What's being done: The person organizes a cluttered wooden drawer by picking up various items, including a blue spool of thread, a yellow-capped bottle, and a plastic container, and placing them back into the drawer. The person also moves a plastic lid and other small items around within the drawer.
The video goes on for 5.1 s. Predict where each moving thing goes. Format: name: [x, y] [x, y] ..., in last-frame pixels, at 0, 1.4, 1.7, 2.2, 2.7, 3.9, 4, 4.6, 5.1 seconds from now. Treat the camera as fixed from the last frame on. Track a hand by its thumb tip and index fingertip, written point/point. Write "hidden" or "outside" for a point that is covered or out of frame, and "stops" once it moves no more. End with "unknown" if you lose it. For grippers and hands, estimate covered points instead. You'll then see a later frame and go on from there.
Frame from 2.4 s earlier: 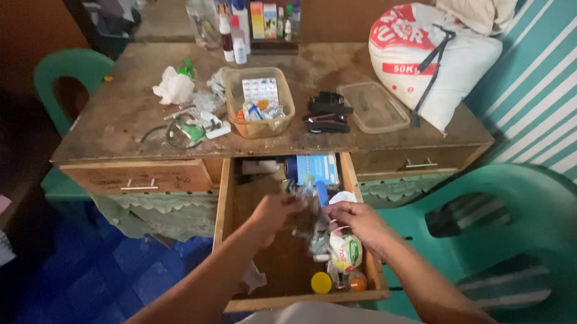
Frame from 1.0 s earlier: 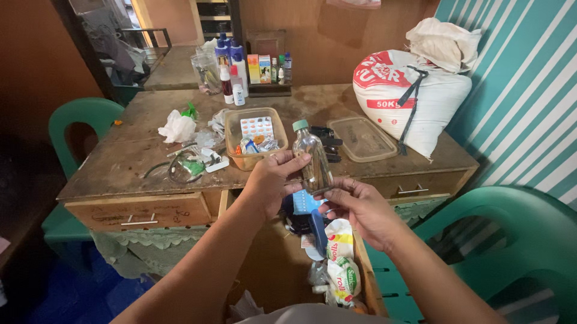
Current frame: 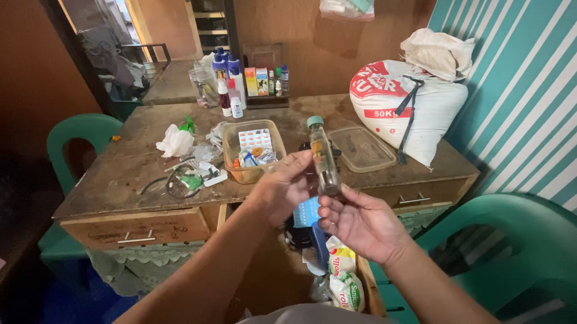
clear glass bottle with green cap: [324, 160] [298, 188] [294, 239] [288, 317] [289, 323] outside stops
thin white stick: hidden [332, 239] [336, 250] [332, 270] [332, 275] hidden hidden hidden hidden
left hand: [305, 153]/[319, 158] [304, 190]/[299, 181] [302, 249]/[299, 240] outside/[283, 323] outside/[284, 316] outside/[286, 317] outside/[284, 321] [278, 318]/[279, 315] [273, 315]/[273, 313]
right hand: [346, 186]/[326, 192] [332, 210]/[321, 215] [332, 237]/[323, 238] [329, 258]/[323, 261] [331, 263]/[324, 266] outside/[349, 319] outside/[348, 319] [330, 298]/[333, 299] [323, 288]/[312, 286]

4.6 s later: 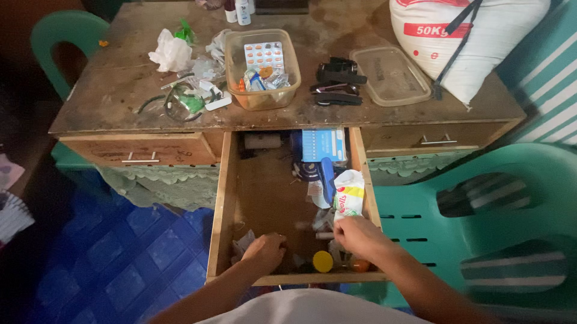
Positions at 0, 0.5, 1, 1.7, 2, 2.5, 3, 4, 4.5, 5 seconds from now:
left hand: [284, 249]/[285, 245] [278, 247]/[278, 243] [280, 245]/[278, 245] [274, 245]/[274, 244] [273, 242]/[274, 243] [275, 239]/[272, 241] [291, 195]/[294, 196] [216, 105]/[217, 104] [219, 66]/[214, 65] [250, 106]/[247, 110]
right hand: [339, 238]/[341, 239] [331, 224]/[320, 220] [334, 213]/[335, 205] [328, 211]/[325, 212] [314, 197]/[310, 196] [298, 171]/[297, 165] [292, 188]/[295, 189] [300, 188]/[298, 189] [306, 193]/[304, 195] [306, 178]/[302, 180]

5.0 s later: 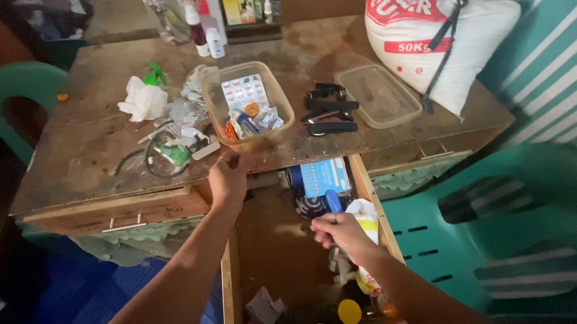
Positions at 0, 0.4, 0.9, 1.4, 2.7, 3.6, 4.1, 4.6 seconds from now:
translucent plastic medicine container: [248, 106] [243, 108] [286, 154] [292, 177] [296, 179] [300, 178] [303, 180] [298, 174]
silver blister pack: [268, 119] [268, 119] [268, 119] [307, 193] [309, 194] [298, 161] [305, 147] hidden
left hand: [245, 155]/[241, 160] [233, 141]/[237, 142] [263, 205]/[265, 200] [277, 234]/[276, 223] [282, 236]/[278, 223] [287, 234]/[280, 223] stops
right hand: [317, 224]/[312, 227] [315, 224]/[310, 225] [343, 194]/[340, 187] [325, 212]/[331, 199] [327, 192]/[328, 182] [304, 166]/[304, 146] [315, 153]/[317, 130] [303, 229]/[293, 224]

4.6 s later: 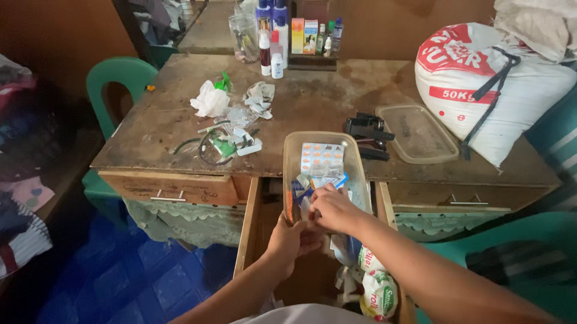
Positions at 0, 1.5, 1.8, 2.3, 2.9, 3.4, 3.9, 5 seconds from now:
translucent plastic medicine container: [325, 176] [343, 193] [374, 206] [296, 245] [289, 237] [293, 220] [294, 221] [294, 226]
translucent plastic lid marked MEDICINE: [417, 133] [417, 133] [417, 133] [417, 133] [417, 133] [417, 133] [417, 133] [445, 169]
silver blister pack: hidden [356, 220] [398, 231] [309, 267] [299, 262] [302, 245] stops
left hand: [306, 221]/[302, 211] [241, 196]/[261, 205] [225, 209]/[247, 215] [252, 222]/[260, 225] [271, 223]/[273, 225] [292, 228]/[294, 232] [291, 228]/[291, 231] [297, 230]/[297, 235]
right hand: [319, 222]/[312, 216] [375, 202]/[368, 190] [403, 201]/[397, 193] [327, 247]/[330, 238] [317, 270]/[326, 256] [322, 251]/[320, 247] [371, 181]/[368, 178] [441, 130]/[452, 124]

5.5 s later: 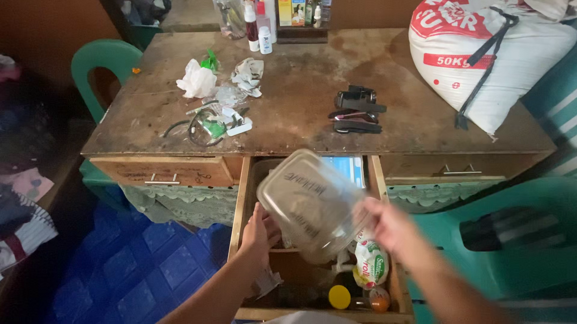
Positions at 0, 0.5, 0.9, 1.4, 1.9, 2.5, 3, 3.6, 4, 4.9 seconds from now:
translucent plastic lid marked MEDICINE: [314, 205] [291, 214] [288, 208] [287, 208] [288, 206] [283, 203] stops
left hand: [259, 205]/[275, 210] [265, 225]/[249, 220] [260, 241]/[256, 241] [266, 253]/[273, 253] [268, 251]/[274, 248] [256, 248]/[265, 250] [253, 244]/[263, 250] [257, 245]/[272, 252] [272, 239]/[289, 256] [282, 226]/[280, 183]
right hand: [365, 200]/[358, 206] [332, 244]/[334, 234] [325, 225]/[328, 217] [321, 219]/[325, 206] [320, 213]/[324, 202] [315, 211]/[318, 197] [317, 217]/[321, 198] [317, 217]/[319, 216] [317, 227]/[321, 222] [318, 232]/[323, 232]

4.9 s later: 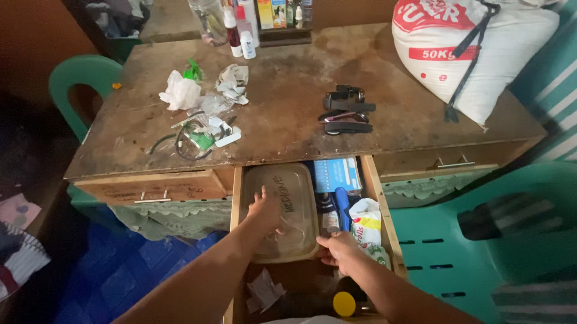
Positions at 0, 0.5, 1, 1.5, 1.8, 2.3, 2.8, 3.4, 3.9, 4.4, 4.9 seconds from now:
folded white paper: [265, 291] [265, 291] [265, 291] [265, 291] [265, 291] [277, 293] [289, 298] [333, 302] [349, 298] [347, 294] [344, 290]
small clear plastic bag: hidden hidden [340, 254] [340, 254] [342, 246] [346, 231] [343, 242] [341, 236] [341, 236] [341, 236] hidden
left hand: [280, 236]/[275, 190] [278, 232]/[273, 188] [301, 252]/[297, 252] [280, 268]/[283, 267] [265, 265]/[264, 267] [270, 285]/[279, 274] [280, 286]/[282, 276] [329, 293]/[337, 277] [338, 286]/[335, 273] [325, 270]/[335, 262] [326, 258]/[327, 252]
right hand: [318, 238]/[323, 237] [317, 243]/[319, 240] [351, 230]/[349, 226] [348, 226]/[343, 224] [353, 267]/[344, 269] [360, 236]/[361, 229] [364, 259]/[358, 258] [333, 282]/[337, 278] [353, 277]/[350, 267] [354, 263]/[339, 261] [343, 266]/[341, 250]

